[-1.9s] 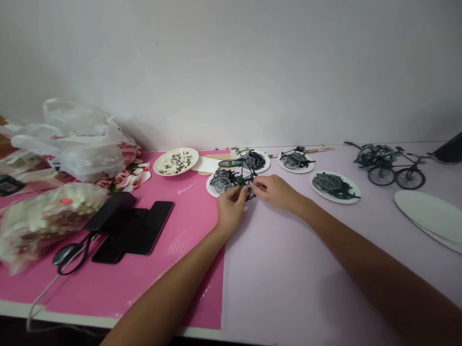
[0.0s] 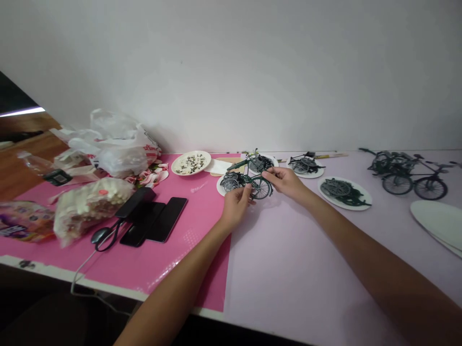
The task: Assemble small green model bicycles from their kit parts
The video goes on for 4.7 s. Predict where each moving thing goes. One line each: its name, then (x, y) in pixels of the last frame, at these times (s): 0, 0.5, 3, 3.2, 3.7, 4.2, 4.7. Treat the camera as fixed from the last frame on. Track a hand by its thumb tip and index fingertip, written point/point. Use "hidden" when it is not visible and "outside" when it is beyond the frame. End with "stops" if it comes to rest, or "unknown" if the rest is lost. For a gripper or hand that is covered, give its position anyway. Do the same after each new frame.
green model bicycle: (249, 179) (249, 177) (252, 176) (251, 176) (252, 186) (280, 189) (279, 202)
left hand: (253, 182)/(255, 198) (183, 216)/(175, 226) unknown
right hand: (262, 172)/(265, 179) (262, 169)/(266, 177) (267, 172)/(271, 181) (266, 173)/(271, 182) (266, 183)/(267, 186) (298, 189)/(297, 192) (291, 196)/(289, 194)

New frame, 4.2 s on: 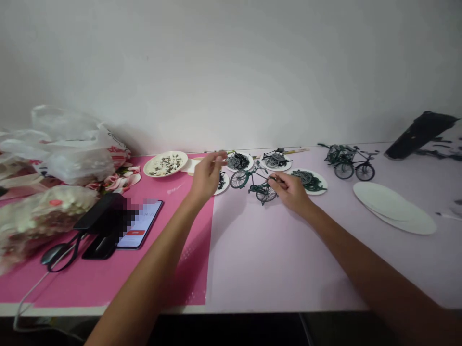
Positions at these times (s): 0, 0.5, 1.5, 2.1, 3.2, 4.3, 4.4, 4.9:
green model bicycle: (254, 183) (253, 194) (247, 187) (257, 185) hidden (328, 159) stops
white paper plate: (308, 182) (308, 182) (308, 182) (308, 182) (308, 182) (308, 182) (308, 182) (291, 187)
pile of green bicycle kit parts: (308, 181) (308, 181) (308, 181) (308, 181) (308, 181) (308, 181) (308, 181) (291, 186)
left hand: (223, 158)/(227, 155) (249, 191)/(245, 191) (248, 194)/(243, 195) (258, 206)/(251, 185) (254, 208)/(258, 205) stops
right hand: (269, 181)/(268, 185) (263, 188)/(262, 187) (251, 197)/(248, 190) (257, 189)/(254, 191) unknown

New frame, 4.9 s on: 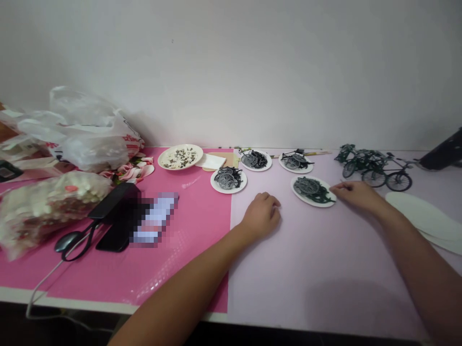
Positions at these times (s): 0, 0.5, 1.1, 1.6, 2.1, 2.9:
white paper plate: (314, 191) (284, 204) (313, 178) (365, 195) (419, 212) (419, 212)
pile of green bicycle kit parts: (314, 190) (282, 203) stops
left hand: (275, 212)/(280, 209) (273, 197)/(271, 189) (274, 195)/(271, 186) (272, 194)/(272, 193) (272, 195)/(271, 194) (259, 195)/(274, 192)
right hand: (332, 190)/(333, 193) (296, 194)/(299, 204) (336, 172)/(337, 176) unknown

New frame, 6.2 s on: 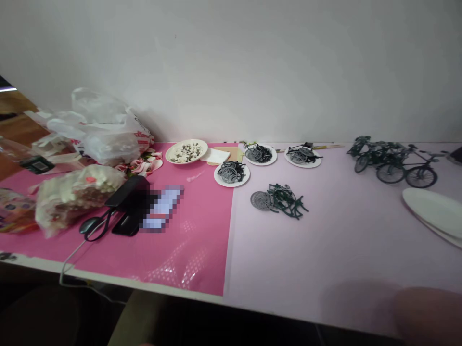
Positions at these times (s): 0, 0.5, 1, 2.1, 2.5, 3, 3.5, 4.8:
spoked model bicycle wheel: (261, 200) (261, 200) (261, 200) (264, 199) (262, 196) (263, 193) (263, 193) (270, 193)

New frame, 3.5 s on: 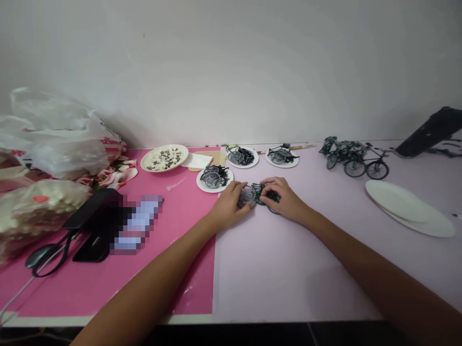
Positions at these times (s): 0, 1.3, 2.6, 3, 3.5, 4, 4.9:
pile of green bicycle kit parts: (268, 195) (269, 197) (270, 194) (264, 186) stops
spoked model bicycle wheel: (248, 195) (255, 195) (249, 196) (249, 196) (251, 198) (250, 198) (237, 191)
spoked model bicycle wheel: hidden (247, 201) (245, 201) (245, 201) (246, 202) (244, 201) (236, 219)
left hand: (252, 204)/(249, 184) (255, 207)/(251, 185) (251, 205)/(250, 184) (252, 206)/(249, 185) (254, 207)/(252, 186) (255, 208)/(249, 187) (249, 193)/(237, 188)
right hand: (261, 198)/(263, 198) (261, 188)/(263, 191) (257, 198)/(257, 191) (256, 200)/(258, 193) (261, 200)/(256, 191) (263, 196)/(255, 189) (257, 207)/(252, 206)

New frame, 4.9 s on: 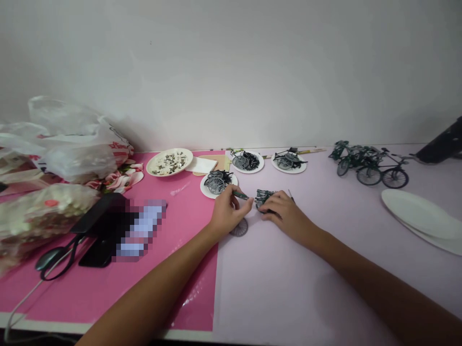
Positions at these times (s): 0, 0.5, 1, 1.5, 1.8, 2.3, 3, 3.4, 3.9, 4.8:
spoked model bicycle wheel: (241, 195) (242, 193) (245, 194) (251, 200) (252, 201) (256, 203) (264, 202) (265, 211) (261, 208) (256, 205)
left hand: (253, 200)/(241, 195) (246, 192)/(243, 193) (248, 196)/(245, 195) (252, 203)/(250, 202) (253, 205)/(254, 198) (250, 206)/(261, 199) (262, 215)/(259, 193) (267, 228)/(268, 196) (269, 226)/(263, 195) (264, 219)/(259, 192)
right hand: (261, 214)/(256, 213) (273, 205)/(258, 206) (271, 201)/(263, 202) (266, 204)/(258, 200) (265, 204)/(258, 201) (265, 205)/(260, 202) (275, 196)/(274, 192) (269, 201)/(272, 193) (264, 210)/(266, 194) (262, 212)/(258, 192)

